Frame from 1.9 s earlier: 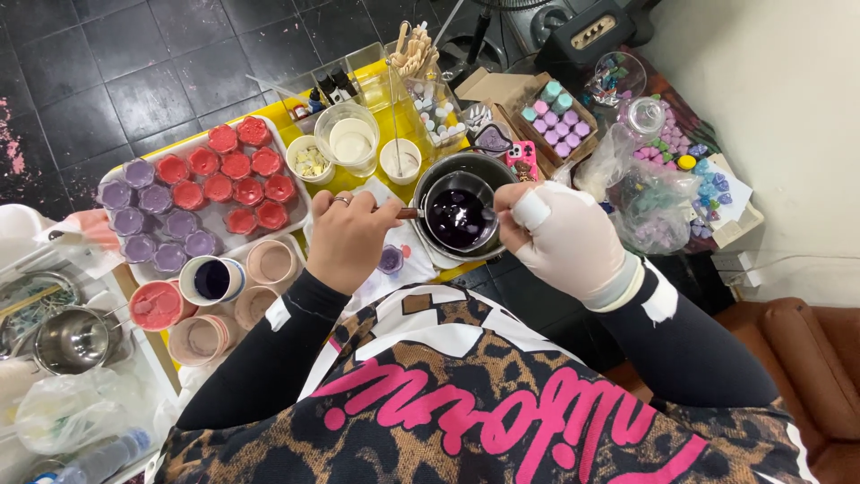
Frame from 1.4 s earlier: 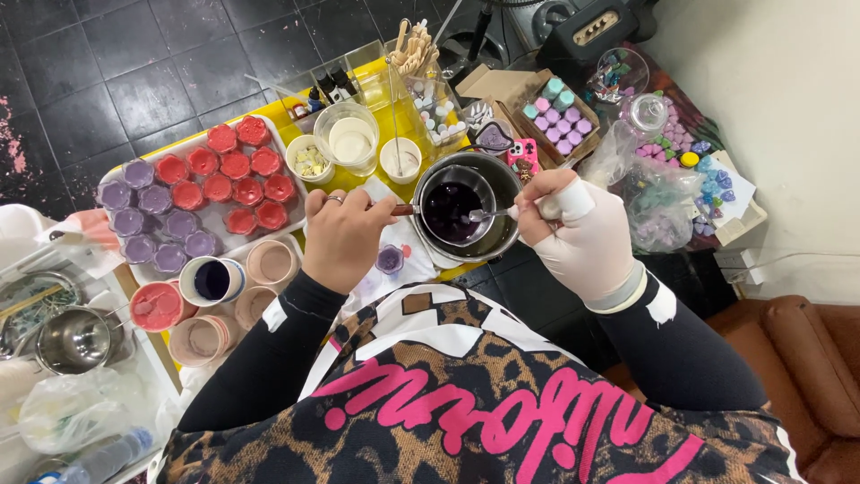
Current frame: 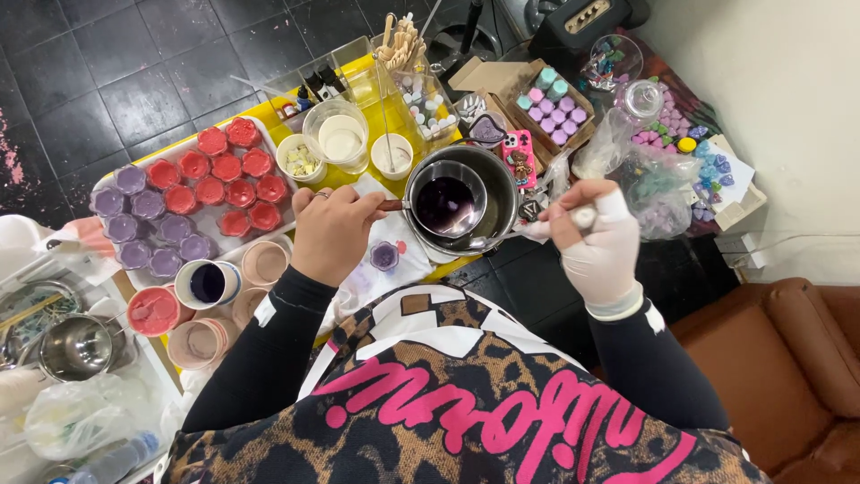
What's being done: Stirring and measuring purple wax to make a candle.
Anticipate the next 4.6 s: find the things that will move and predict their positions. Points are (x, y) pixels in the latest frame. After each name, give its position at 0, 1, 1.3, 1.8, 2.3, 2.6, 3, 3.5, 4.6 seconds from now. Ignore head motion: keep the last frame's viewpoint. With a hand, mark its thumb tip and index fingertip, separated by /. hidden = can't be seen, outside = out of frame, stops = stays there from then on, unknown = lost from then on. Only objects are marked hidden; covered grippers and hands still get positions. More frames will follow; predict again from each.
white-handled metal spatula: (527, 230) (526, 212) (553, 216) (557, 187) (557, 181) (565, 201) (567, 214) (557, 195) (500, 243)
left hand: (383, 212)/(383, 201) (381, 207)/(381, 198) (377, 206)/(379, 199) (377, 207)/(376, 198) (376, 207)/(377, 197) (378, 209)/(376, 200) (383, 211)/(379, 198) (364, 249)/(321, 236) (412, 285)/(400, 241)
right hand: (556, 208)/(569, 198) (571, 189)/(583, 179) (595, 188)/(608, 174) (604, 161)/(618, 148) (605, 153)/(615, 143) (613, 172)/(625, 162) (617, 192)/(626, 185) (617, 180)/(624, 169) (537, 253)/(566, 227)

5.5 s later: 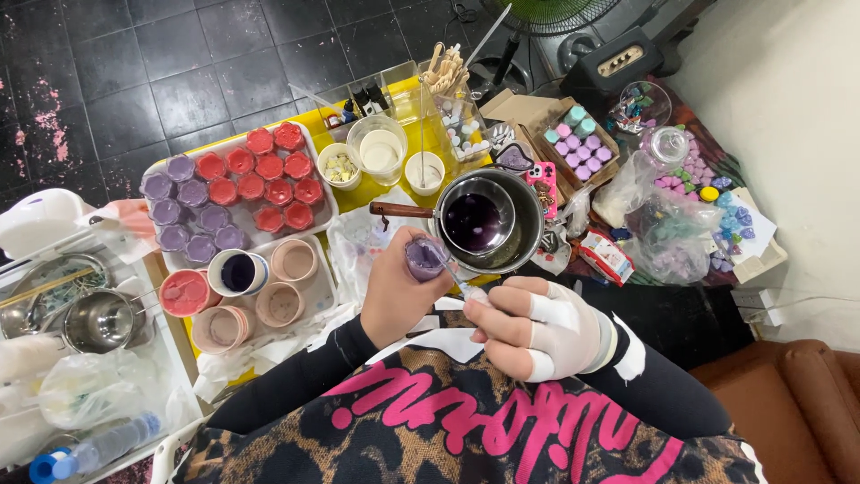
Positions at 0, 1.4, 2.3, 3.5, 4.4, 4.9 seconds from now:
white-handled metal spatula: (468, 289) (477, 239) (542, 211) (540, 225) stops
small purple candle mold: (426, 257) (442, 287) (446, 269) (393, 270) stops
left hand: (451, 271)/(434, 250) (459, 305)/(449, 268) (464, 287)/(453, 260) (411, 285)/(393, 257) (410, 229)/(397, 191) (401, 218)/(400, 215)
right hand: (471, 324)/(494, 339) (479, 234)/(494, 223) (578, 184)/(596, 179) (562, 227)/(583, 220) (567, 224)/(586, 216) (557, 222)/(579, 213)

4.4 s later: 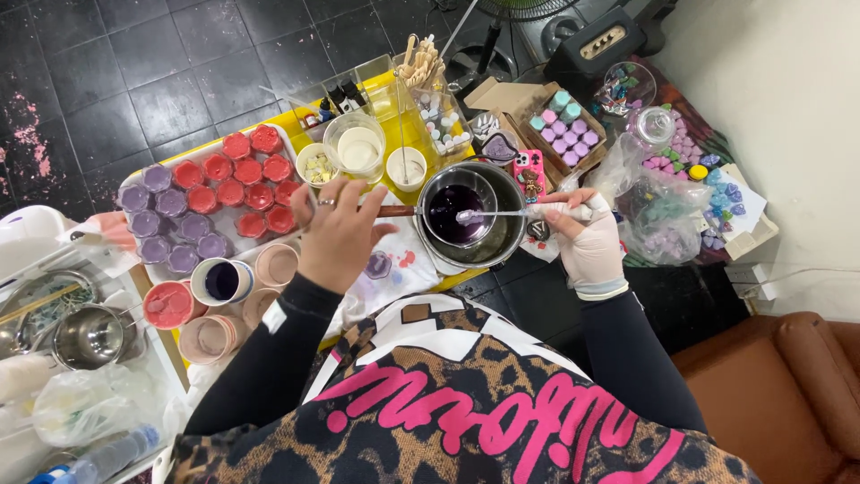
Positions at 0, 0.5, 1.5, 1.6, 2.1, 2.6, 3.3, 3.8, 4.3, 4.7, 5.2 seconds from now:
left hand: (394, 225)/(378, 187) (385, 215)/(384, 212) stops
right hand: (552, 212)/(570, 203) (541, 211)/(563, 201) (557, 193)/(572, 189) (559, 194)/(577, 188) (545, 196)/(564, 189) (546, 199)/(563, 190) (541, 198)/(558, 192) (537, 198)/(554, 195) (541, 198)/(560, 193) stops

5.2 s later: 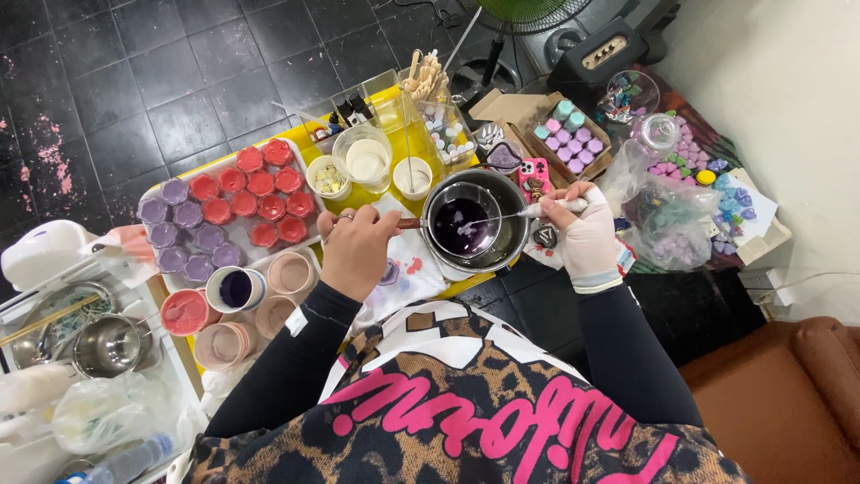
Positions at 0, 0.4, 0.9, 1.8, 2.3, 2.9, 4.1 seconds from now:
white-handled metal spatula: (525, 212) (515, 219) (504, 217) (509, 208) (497, 210) stops
right hand: (548, 203)/(567, 197) (523, 219)/(537, 211) (512, 215)/(521, 210) (523, 198)/(537, 196) (498, 188)/(511, 186) (524, 203)/(537, 193) (518, 200)/(531, 187)

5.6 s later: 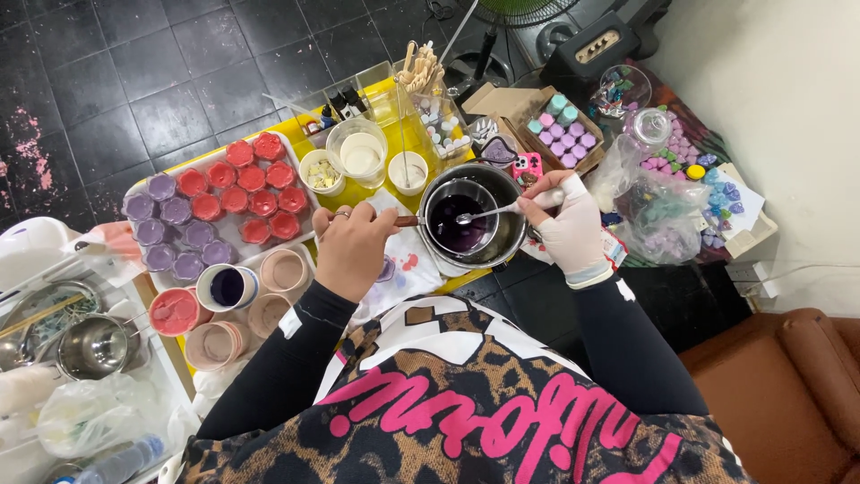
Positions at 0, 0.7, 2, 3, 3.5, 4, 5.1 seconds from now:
white-handled metal spatula: (512, 207) (524, 198) (526, 233) (534, 232) (510, 224) (533, 222) (528, 229)
right hand: (522, 202)/(536, 189) (537, 193)/(560, 182) (558, 262)/(564, 262) (556, 233)/(571, 224) (548, 214)/(555, 209) (567, 205)/(579, 206) (556, 242)/(573, 241)

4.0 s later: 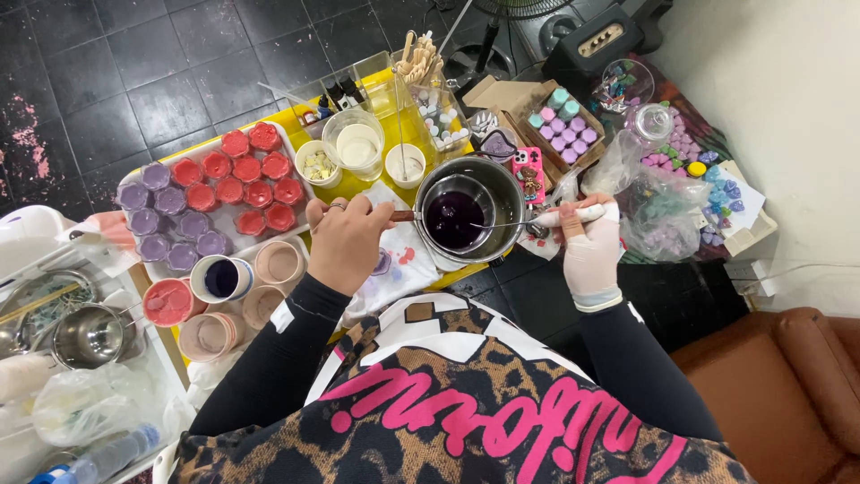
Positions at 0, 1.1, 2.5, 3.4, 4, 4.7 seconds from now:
white-handled metal spatula: (533, 221) (528, 227) (540, 212) (499, 269) (482, 279) (490, 245)
small purple candle mold: (380, 259) (380, 259) (382, 268) (438, 251) (434, 245) (444, 277)
left hand: (388, 220)/(388, 216) (390, 223)/(391, 218) (399, 290)/(367, 250) (470, 275)/(455, 242) (460, 262)/(448, 237) (458, 294)/(455, 259)
right hand: (568, 204)/(580, 205) (556, 241)/(573, 240) (573, 214)/(596, 200) (529, 293)/(555, 305) (496, 310)/(515, 327) (502, 248)/(518, 232)

